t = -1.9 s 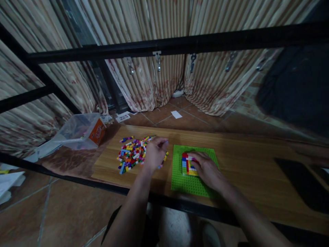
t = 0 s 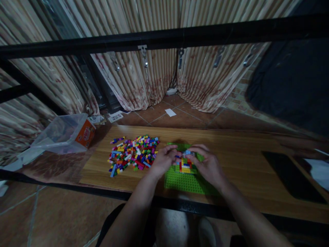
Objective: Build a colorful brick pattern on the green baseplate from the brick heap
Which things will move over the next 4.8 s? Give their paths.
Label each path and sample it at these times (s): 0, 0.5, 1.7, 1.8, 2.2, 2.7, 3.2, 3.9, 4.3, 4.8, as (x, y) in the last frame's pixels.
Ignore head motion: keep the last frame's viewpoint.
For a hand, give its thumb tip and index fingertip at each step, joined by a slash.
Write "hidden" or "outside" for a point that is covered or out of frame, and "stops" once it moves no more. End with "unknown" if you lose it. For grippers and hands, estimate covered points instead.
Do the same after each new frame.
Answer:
left hand: (178, 150)/(178, 147) (176, 152)/(178, 148) (180, 155)/(181, 150) (180, 155)/(181, 150) (181, 153)/(181, 150) (181, 154)/(181, 151) (180, 152)/(181, 151) (183, 155)/(180, 150) (144, 149)/(150, 144) (145, 155)/(153, 150)
right hand: (189, 155)/(187, 152) (183, 159)/(182, 157) (186, 157)/(185, 153) (186, 157)/(184, 153) (186, 155)/(184, 152) (184, 155)/(182, 151) (197, 146)/(196, 146) (192, 150)/(191, 149) stops

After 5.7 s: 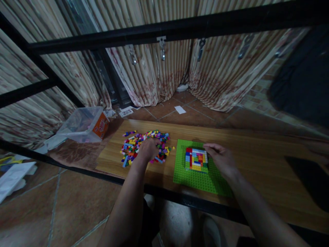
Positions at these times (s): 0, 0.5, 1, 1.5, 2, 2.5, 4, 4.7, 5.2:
left hand: (155, 149)/(161, 145) (155, 148)/(160, 146) (176, 148)/(177, 146) (184, 149)/(188, 143) (171, 143)/(171, 138) (181, 147)/(179, 142) (186, 155)/(189, 153) (186, 155)/(189, 153) (186, 156)/(189, 155)
right hand: (205, 147)/(202, 147) (204, 147)/(202, 146) (197, 149)/(194, 146) (190, 149)/(186, 150) (175, 153)/(172, 152) (181, 149)/(177, 145) (200, 155)/(197, 153) (197, 152)/(197, 149) (198, 151)/(197, 148)

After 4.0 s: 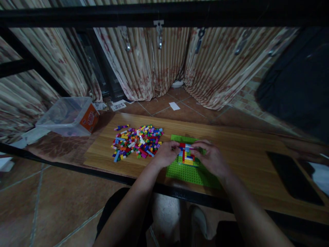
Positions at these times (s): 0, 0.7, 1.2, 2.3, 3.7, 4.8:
left hand: (179, 150)/(182, 148) (179, 150)/(182, 148) (179, 151)/(182, 151) (152, 141)/(155, 141) (179, 141)/(178, 138) (180, 137)/(178, 145)
right hand: (192, 150)/(190, 148) (190, 147)/(189, 144) (191, 147)/(189, 144) (190, 149)/(188, 145) (190, 144)/(187, 139) (187, 146)/(185, 143)

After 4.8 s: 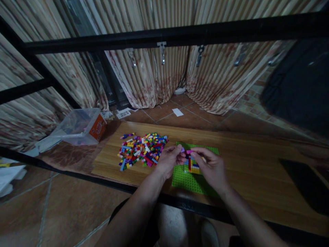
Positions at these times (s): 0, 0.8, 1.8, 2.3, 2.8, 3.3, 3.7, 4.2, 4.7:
small purple brick: (182, 150) hidden hidden hidden (200, 164) (200, 161) stops
small pink brick: (189, 152) (209, 147) (205, 149) (206, 149) (206, 149) (205, 148) (205, 152) stops
left hand: (184, 145)/(183, 153) (188, 156)/(188, 159) (204, 166)/(203, 168) (202, 163)/(201, 166) (200, 166)/(201, 159) (198, 165)/(201, 154) (199, 164)/(201, 155) (200, 164)/(203, 159) (200, 163)/(203, 160)
right hand: (192, 154)/(190, 151) (210, 148)/(208, 148) (206, 149)/(203, 150) (207, 149)/(202, 150) (208, 150)/(202, 151) (207, 150)/(203, 150) (206, 152)/(202, 153) stops

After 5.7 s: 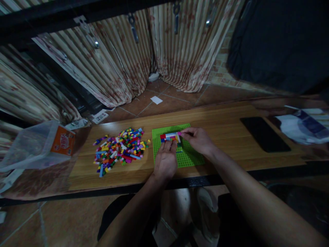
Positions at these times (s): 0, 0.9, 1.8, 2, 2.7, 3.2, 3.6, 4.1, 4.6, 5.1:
small pink brick: (179, 134) (179, 144) stops
left hand: (172, 152)/(177, 142) (171, 151)/(175, 139) (171, 150)/(175, 141) (173, 151)/(179, 143) (175, 153)/(180, 147) (164, 152)/(170, 146) (132, 159)/(137, 158) (134, 160)/(138, 158) (132, 146)/(136, 144) (138, 149)/(140, 143)
right hand: (180, 134)/(178, 135) (183, 143)/(182, 146) (177, 146)/(179, 147) (177, 146)/(178, 147) (179, 147)/(179, 149) (179, 148)/(181, 146) (196, 130)/(195, 131) (189, 134)/(188, 136) (181, 137)/(181, 139) (178, 138)/(178, 140)

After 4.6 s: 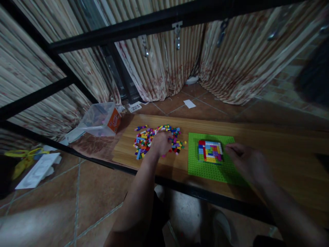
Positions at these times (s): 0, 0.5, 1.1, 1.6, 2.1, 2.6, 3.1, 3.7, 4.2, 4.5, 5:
green baseplate with brick pattern: (214, 156) (214, 156) (214, 156) (214, 156) (214, 156) (214, 156) (214, 156) (214, 156) (214, 154) (224, 155) (230, 157)
red brick: (202, 143) (202, 143) (202, 143) (202, 143) (202, 143) (202, 143) (202, 143) (202, 143) (202, 143) (211, 145) (217, 156)
magenta brick: hidden hidden hidden hidden (204, 143) (212, 149) (219, 154) (221, 155) (221, 155) (236, 153) (241, 149)
left hand: (169, 141)/(173, 140) (174, 145)/(176, 140) (173, 141)/(175, 140) (176, 141)/(178, 142) (204, 143)/(202, 142) (204, 143)/(205, 143) (202, 150)/(199, 141) (202, 151)/(201, 139) (202, 151)/(203, 141) (211, 153)/(212, 144) (218, 163)/(218, 158)
right hand: (227, 148)/(225, 150) (223, 149)/(220, 151) (234, 144)/(229, 146) (238, 143)/(233, 145) (216, 147)/(210, 145) (229, 153)/(226, 154) (223, 154)/(221, 156) (223, 153)/(220, 158) (223, 153)/(221, 160) (257, 148)/(251, 155) (248, 146)/(241, 153)

